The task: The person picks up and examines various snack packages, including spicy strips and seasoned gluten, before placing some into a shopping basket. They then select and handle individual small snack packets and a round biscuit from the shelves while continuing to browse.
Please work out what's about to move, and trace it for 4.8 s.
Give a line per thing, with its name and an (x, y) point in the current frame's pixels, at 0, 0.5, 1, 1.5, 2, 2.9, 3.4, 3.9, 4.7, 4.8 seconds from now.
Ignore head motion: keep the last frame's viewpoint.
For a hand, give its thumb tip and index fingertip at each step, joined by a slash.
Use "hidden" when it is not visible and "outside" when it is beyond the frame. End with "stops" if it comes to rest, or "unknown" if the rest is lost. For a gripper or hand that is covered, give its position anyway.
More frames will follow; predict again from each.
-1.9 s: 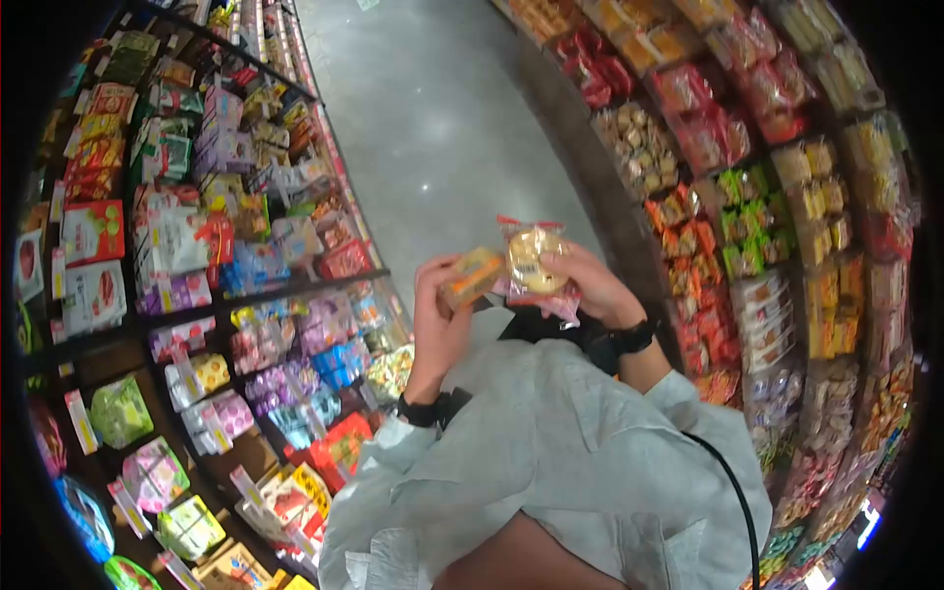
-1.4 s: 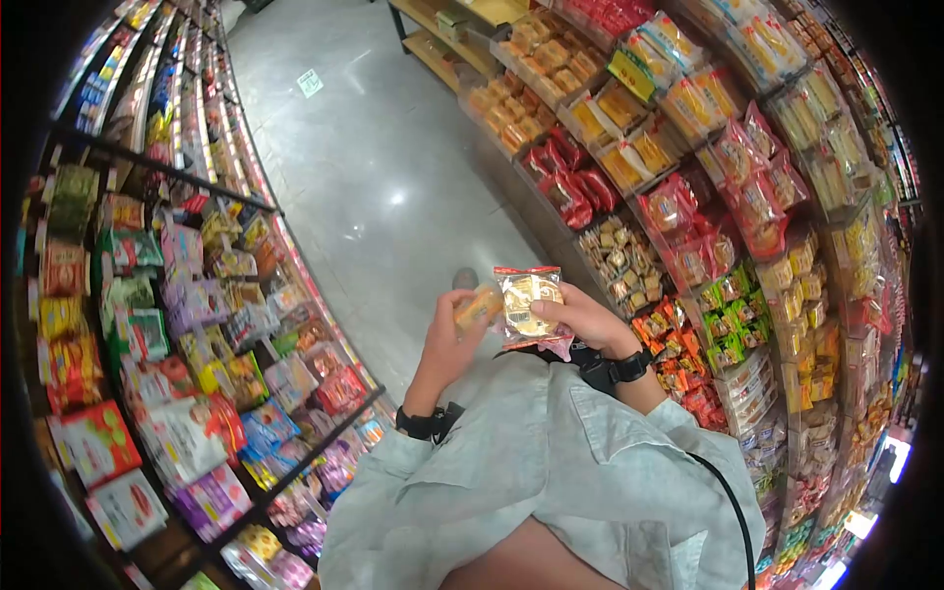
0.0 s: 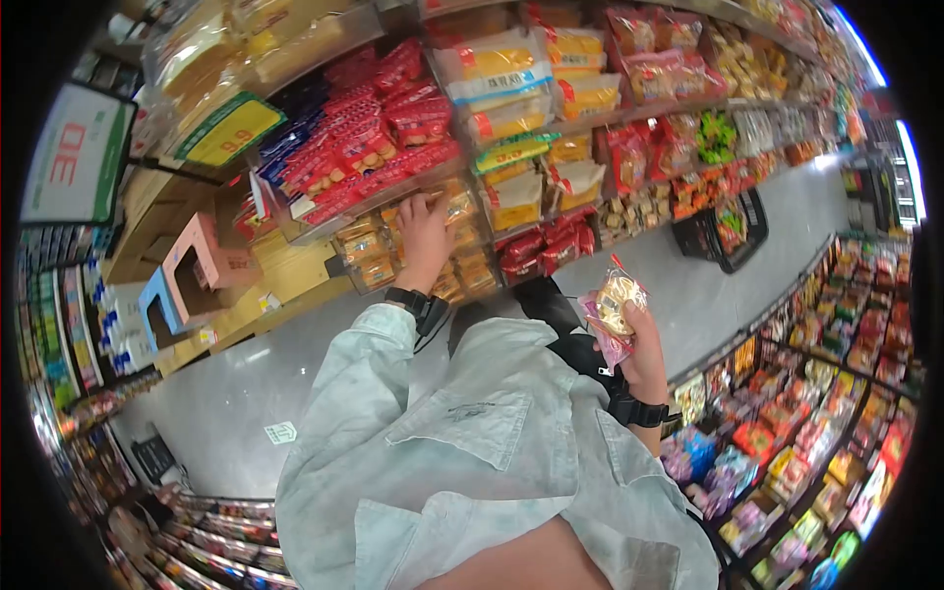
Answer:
round biscuit in clear red-edged wrapper: (619, 301) (628, 369) (674, 435) (694, 451) (761, 415) (815, 383) (841, 325) (850, 275) (859, 227) (858, 218)
small pink-purple snack packet: (606, 333) (602, 391) (653, 451) (678, 474) (746, 441) (808, 398) (838, 340) (852, 293) (864, 242) (862, 232)
left hand: (455, 223)/(448, 194) (450, 227)/(445, 199) (459, 240)/(449, 210) (693, 445)/(698, 430) (768, 409)/(767, 400) (823, 371)/(818, 370) (844, 311)/(840, 313) (851, 265)/(847, 267) (857, 220)/(853, 221) (857, 214)/(853, 213)
right hand: (629, 299)/(609, 287) (638, 372)/(621, 352) (682, 440)/(674, 421) (699, 456)/(695, 439) (758, 416)/(752, 406) (818, 383)/(812, 375) (842, 334)/(838, 329) (854, 282)/(850, 280) (864, 236)/(862, 232) (863, 226)/(860, 223)

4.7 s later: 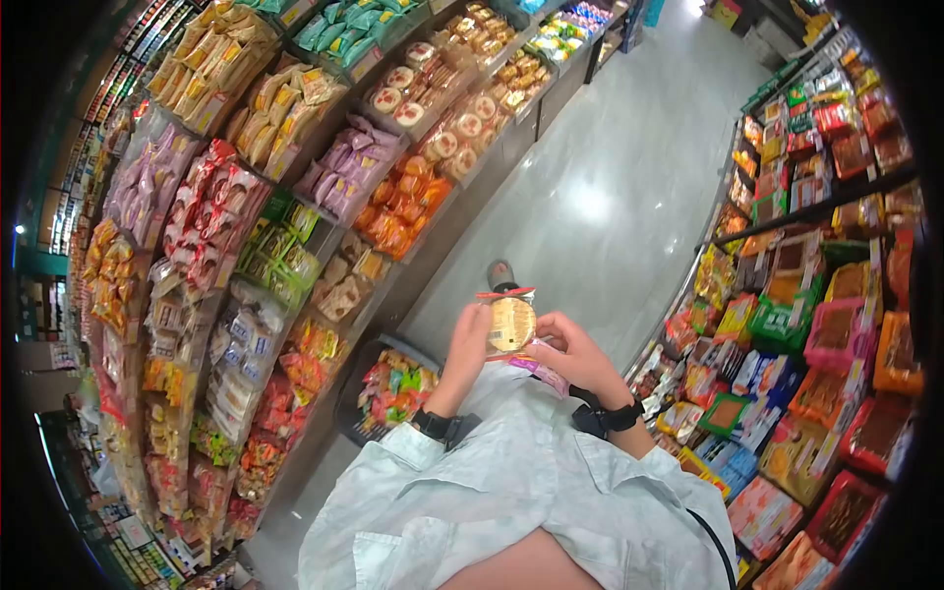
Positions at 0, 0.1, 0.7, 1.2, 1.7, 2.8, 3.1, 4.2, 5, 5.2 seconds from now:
round biscuit in clear red-edged wrapper: (510, 323) (515, 278) (443, 133) (410, 94) hidden hidden hidden hidden hidden hidden
small pink-purple snack packet: (538, 370) (539, 324) (501, 149) (495, 37) (460, 75) (352, 155) (352, 172) hidden hidden hidden
left hand: (489, 311)/(498, 310) (501, 275)/(504, 271) (441, 138)/(437, 137) (431, 88)/(414, 94) (461, 75)/(447, 80) (452, 253)/(444, 268) (466, 250)/(462, 265) (503, 410)/(500, 414) (454, 423)/(459, 425) (451, 431)/(454, 430)
right hand: (531, 348)/(530, 330) (533, 301)/(534, 286) (497, 136)/(496, 134) (492, 31)/(482, 32) (473, 67)/(455, 71) (346, 162)/(349, 155) (345, 176)/(346, 175) (348, 195)/(347, 192) (338, 196)/(330, 188) (334, 198)/(328, 189)

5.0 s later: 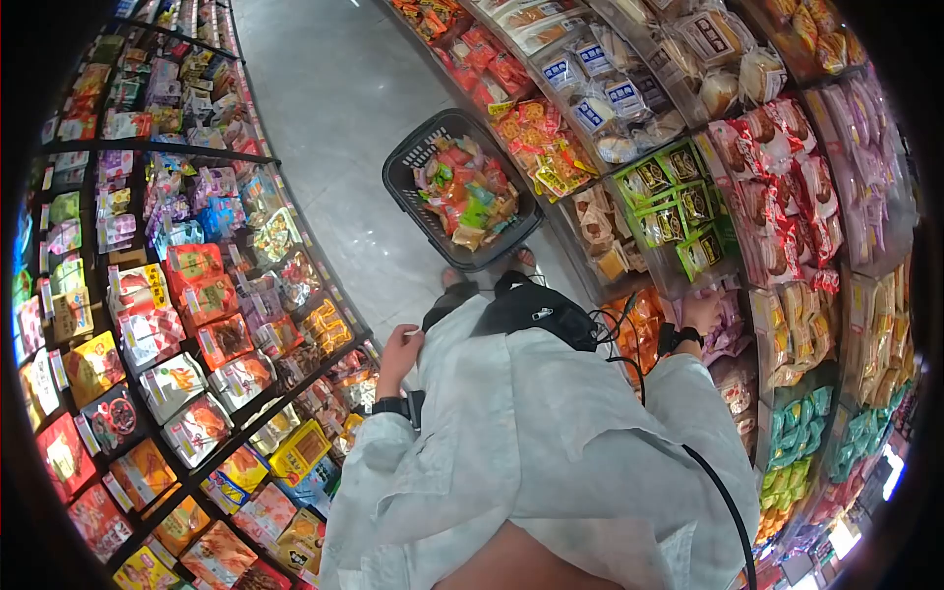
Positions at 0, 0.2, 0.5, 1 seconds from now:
left hand: (419, 334)/(415, 329) (411, 315)/(411, 312) (402, 285)/(401, 283) (416, 244)/(396, 246)
right hand: (695, 295)/(707, 290) (695, 295)/(707, 291) (724, 288)/(727, 289) (377, 97)/(379, 89)

